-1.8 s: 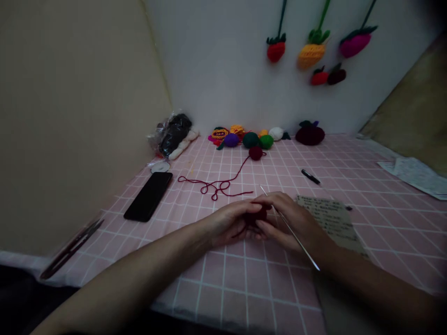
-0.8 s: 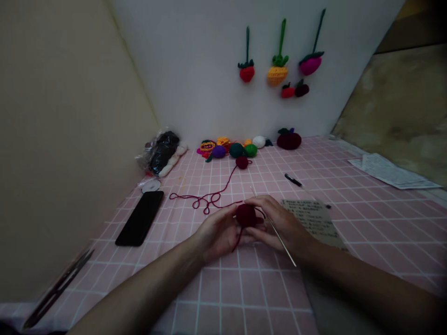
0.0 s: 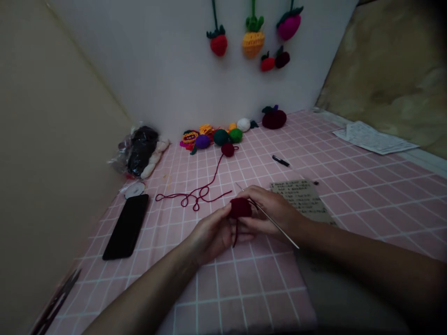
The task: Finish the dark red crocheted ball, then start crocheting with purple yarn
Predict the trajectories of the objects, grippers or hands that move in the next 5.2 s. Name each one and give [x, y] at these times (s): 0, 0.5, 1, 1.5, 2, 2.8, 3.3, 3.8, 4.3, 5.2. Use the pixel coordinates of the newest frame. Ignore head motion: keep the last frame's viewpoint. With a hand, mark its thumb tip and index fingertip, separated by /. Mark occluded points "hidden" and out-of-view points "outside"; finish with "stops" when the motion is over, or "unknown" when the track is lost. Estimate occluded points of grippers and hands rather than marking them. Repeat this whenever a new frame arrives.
dark red crocheted ball: [240, 208] [239, 213] [240, 212] [238, 209] [239, 209] [237, 213] [238, 209] [232, 206] stops
silver crochet hook: [270, 219] [262, 232] [265, 228] [267, 220] [267, 221] [263, 224] [268, 218] [276, 221] [274, 220] [279, 218]
left hand: [234, 205]/[251, 206] [248, 221]/[247, 207] [234, 209]/[246, 205] [232, 208]/[247, 203] [236, 212]/[248, 205] [234, 208]/[244, 206] [232, 208]/[243, 201] [232, 206]/[233, 199] [235, 208]/[231, 197] [230, 205]/[229, 196]
right hand: [244, 217]/[237, 207] [243, 224]/[240, 213] [242, 222]/[238, 210] [240, 223]/[235, 205] [244, 219]/[237, 206] [240, 224]/[234, 210] [243, 220]/[235, 203] [249, 208]/[244, 208] [248, 209]/[245, 209] [249, 205]/[248, 207]

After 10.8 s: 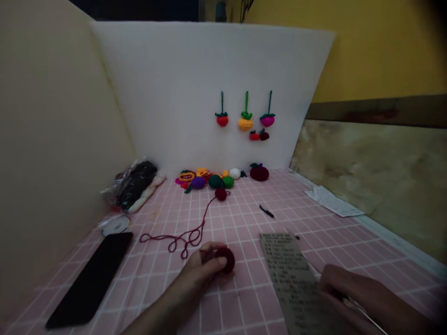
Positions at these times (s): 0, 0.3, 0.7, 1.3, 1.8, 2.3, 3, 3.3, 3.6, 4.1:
dark red crocheted ball: [224, 261] [225, 259] [227, 257] [233, 252] [234, 247] [228, 251] [224, 247] [226, 249] [226, 251] [226, 253]
silver crochet hook: [353, 302] [313, 297] [253, 268] [266, 254] [265, 249] [263, 259] [261, 263] [263, 262] [259, 253] [257, 256]
left hand: [227, 259]/[224, 248] [225, 258]/[225, 244] [224, 250]/[228, 249] [220, 244]/[232, 260] [231, 259]/[226, 248] [231, 259]/[225, 246] [229, 257]/[218, 244] [231, 261]/[222, 246] [230, 260]/[222, 248] [225, 257]/[224, 249]
right hand: [317, 296]/[322, 306] [278, 279]/[276, 279] [230, 273]/[227, 247] [239, 251]/[230, 255] [241, 242]/[232, 248] [235, 254]/[226, 248] [233, 260]/[228, 262] [233, 258]/[232, 267] [238, 250]/[234, 248] [236, 255]/[230, 252]

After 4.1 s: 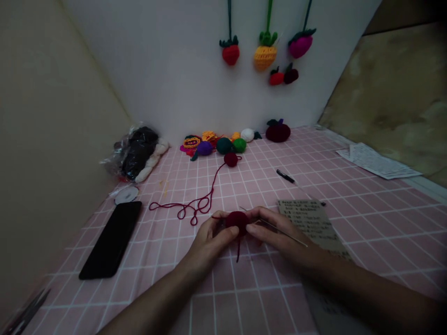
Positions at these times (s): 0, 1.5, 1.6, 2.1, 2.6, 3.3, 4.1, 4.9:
dark red crocheted ball: [237, 223] [240, 222] [240, 222] [240, 228] [238, 231] [244, 223] stops
left hand: [237, 228]/[235, 219] [243, 236]/[239, 216] [242, 235]/[239, 217] [241, 239]/[239, 222] [235, 243]/[240, 225] [241, 232]/[237, 218] [233, 225]/[231, 229] [237, 228]/[231, 234]
right hand: [249, 227]/[242, 222] [248, 232]/[238, 218] [248, 233]/[238, 218] [247, 235]/[235, 218] [248, 237]/[233, 221] [252, 235]/[242, 213] stops

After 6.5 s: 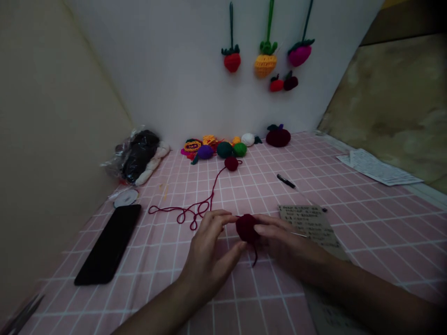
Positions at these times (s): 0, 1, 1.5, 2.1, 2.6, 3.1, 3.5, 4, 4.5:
dark red crocheted ball: [247, 228] [245, 233] [232, 218] [234, 209] [250, 207] [264, 205] [261, 210] stops
silver crochet hook: [277, 229] [283, 239] [279, 239] [284, 237] [290, 232] [293, 217] [292, 219] [293, 215] [293, 215]
left hand: [242, 243]/[240, 223] [244, 244]/[244, 225] [229, 220]/[230, 210] [228, 204]/[242, 203] [247, 201]/[252, 195] [259, 200]/[259, 196] [256, 198]/[257, 201] stops
right hand: [255, 227]/[247, 220] [251, 233]/[239, 227] [257, 217]/[246, 219] [261, 214]/[251, 217] [270, 207]/[260, 207] [272, 209]/[265, 196] [269, 213]/[263, 199] [272, 206]/[264, 198] [272, 208]/[264, 201]

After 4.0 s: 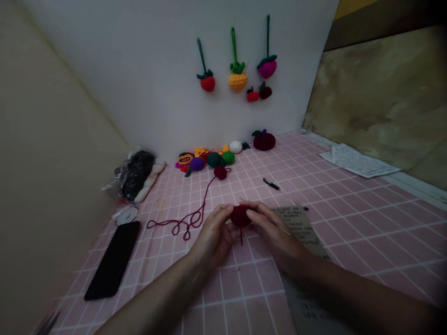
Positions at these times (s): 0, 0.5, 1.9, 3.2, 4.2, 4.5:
dark red crocheted ball: [241, 216] [241, 218] [244, 219] [241, 218] [232, 220] [233, 221]
left hand: [233, 208]/[234, 209] [235, 208]/[235, 210] [237, 217]/[237, 212] [236, 216]/[236, 211] [229, 211]/[234, 211] [228, 212]/[237, 212]

